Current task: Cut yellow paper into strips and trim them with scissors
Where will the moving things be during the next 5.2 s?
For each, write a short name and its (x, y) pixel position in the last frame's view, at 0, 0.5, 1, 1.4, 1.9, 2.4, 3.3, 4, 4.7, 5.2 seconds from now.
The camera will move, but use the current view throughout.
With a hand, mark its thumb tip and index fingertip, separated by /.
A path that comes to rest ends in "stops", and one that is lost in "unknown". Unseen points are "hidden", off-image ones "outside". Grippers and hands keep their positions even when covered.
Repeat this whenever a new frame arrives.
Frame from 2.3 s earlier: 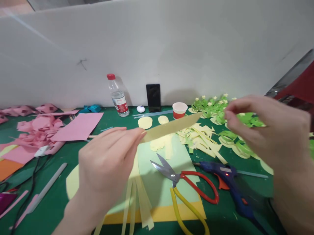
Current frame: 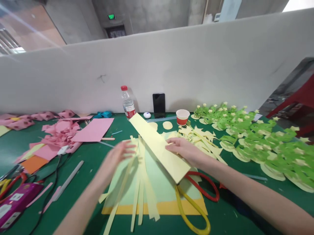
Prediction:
red and yellow scissors: (183, 185) (181, 181) (185, 188) (185, 193) (207, 179) (203, 192) (195, 191) hidden hidden hidden
long yellow paper piece: (159, 148) (149, 165) (149, 162) (149, 162) (147, 150) (149, 137) (147, 146) (157, 155) (161, 155) (161, 156)
left hand: (125, 141)/(133, 144) (160, 179)/(157, 183) (154, 174)/(153, 180) (152, 171)/(155, 172) (148, 147)/(147, 151) (153, 135)/(153, 140) (151, 138)/(149, 135) (166, 163)/(167, 154) (168, 162)/(170, 158) (167, 163)/(168, 165)
right hand: (163, 148)/(161, 152) (195, 190)/(191, 184) (202, 208)/(189, 180) (199, 221)/(187, 184) (202, 195)/(211, 208) outside (195, 214)/outside unknown

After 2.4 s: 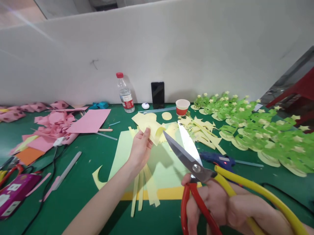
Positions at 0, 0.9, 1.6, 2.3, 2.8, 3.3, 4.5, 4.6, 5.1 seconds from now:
red and yellow scissors: (204, 179) (196, 179) hidden hidden hidden (202, 181) (212, 192) stops
long yellow paper piece: (148, 126) (146, 135) (157, 143) (161, 144) (161, 144) (158, 143) (157, 135) (168, 131) (175, 107)
left hand: (152, 125)/(152, 130) (150, 127)/(148, 124) (166, 151)/(167, 143) (168, 151)/(170, 147) (168, 151)/(168, 153) (163, 150)/(160, 153) (182, 167)/(184, 159) (189, 187)/(180, 177) (177, 124)/(168, 99)
right hand: (215, 222)/outside (197, 200)/(182, 223) unknown

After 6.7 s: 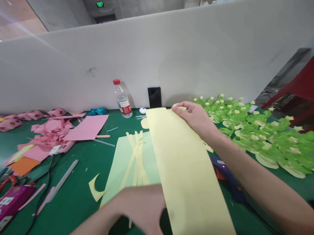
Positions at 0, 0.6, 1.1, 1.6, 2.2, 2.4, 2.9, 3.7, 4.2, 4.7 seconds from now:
long yellow paper piece: (186, 170) (177, 167) (169, 158) (173, 151) (162, 143) (171, 139) (176, 147) (169, 135) (177, 155) (185, 155)
right hand: (171, 109)/(173, 112) (177, 118)/(179, 123) (179, 114)/(178, 126) (182, 119)/(185, 128) (172, 128)/(180, 140) (178, 125)/(182, 134) (183, 123)/(184, 132) (176, 133)/(182, 139) (184, 132)/(182, 139) (189, 130)/(184, 133)

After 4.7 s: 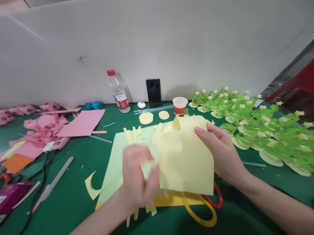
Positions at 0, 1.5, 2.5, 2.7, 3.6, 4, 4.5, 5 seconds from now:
long yellow paper piece: (186, 155) (172, 148) (193, 122) (197, 119) (173, 153) (148, 176) (162, 172) (168, 181)
wide yellow paper strip: hidden hidden (150, 136) (123, 119) (121, 181) (121, 201) stops
left hand: (151, 149)/(152, 139) (158, 139)/(151, 159) (159, 140)/(163, 161) (133, 118)/(137, 117) unknown
right hand: (192, 127)/(186, 131) (183, 127)/(188, 138) (200, 115)/(198, 122) (205, 111)/(204, 118) (170, 154)/(166, 144) (161, 222)/(149, 205) (184, 137)/(184, 139) (184, 154)/(182, 158)

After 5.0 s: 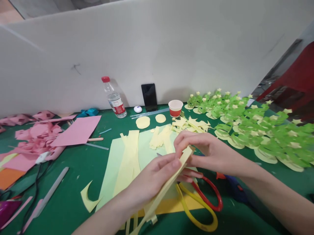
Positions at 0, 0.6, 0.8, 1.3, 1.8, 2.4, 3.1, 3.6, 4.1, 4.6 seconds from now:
long yellow paper piece: (164, 188) (160, 200) (152, 199) (152, 198) (154, 198) (154, 199) (158, 190) (156, 203) (169, 187) (174, 191)
left hand: (187, 157)/(200, 165) (179, 166)/(184, 167) (172, 164)/(173, 165) (170, 162)/(170, 165) (169, 162)/(171, 165) (168, 159)/(170, 167) (180, 159)/(184, 174) (187, 182)/(187, 197) (179, 180)/(179, 198) (172, 182)/(162, 200)
right hand: (180, 158)/(178, 163) (178, 157)/(184, 167) (175, 162)/(181, 172) (171, 166)/(175, 171) (174, 163)/(181, 173) (173, 164)/(178, 172) (178, 161)/(187, 164) (188, 159)/(205, 166) (199, 155)/(220, 161) (184, 167)/(184, 173)

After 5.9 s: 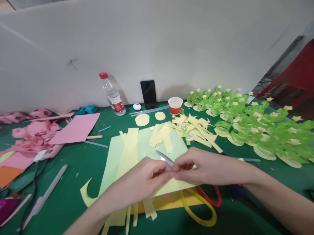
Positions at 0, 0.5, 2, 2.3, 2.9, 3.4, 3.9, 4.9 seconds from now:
long yellow paper piece: (177, 185) (184, 183) (233, 159) (231, 159) (205, 156) (234, 159) (247, 156) (186, 158)
left hand: (175, 172)/(163, 188) (175, 174)/(164, 188) (173, 162)/(179, 163) (166, 158)/(170, 162) (159, 140)/(162, 141) (174, 157)/(178, 161) (162, 147)/(163, 151) (167, 159)/(167, 166)
right hand: (175, 178)/(191, 185) (186, 173)/(201, 176) (181, 160)/(182, 176) (181, 159)/(190, 177) (188, 153)/(188, 165) (182, 158)/(179, 167) (189, 149)/(191, 163) (174, 157)/(173, 164)

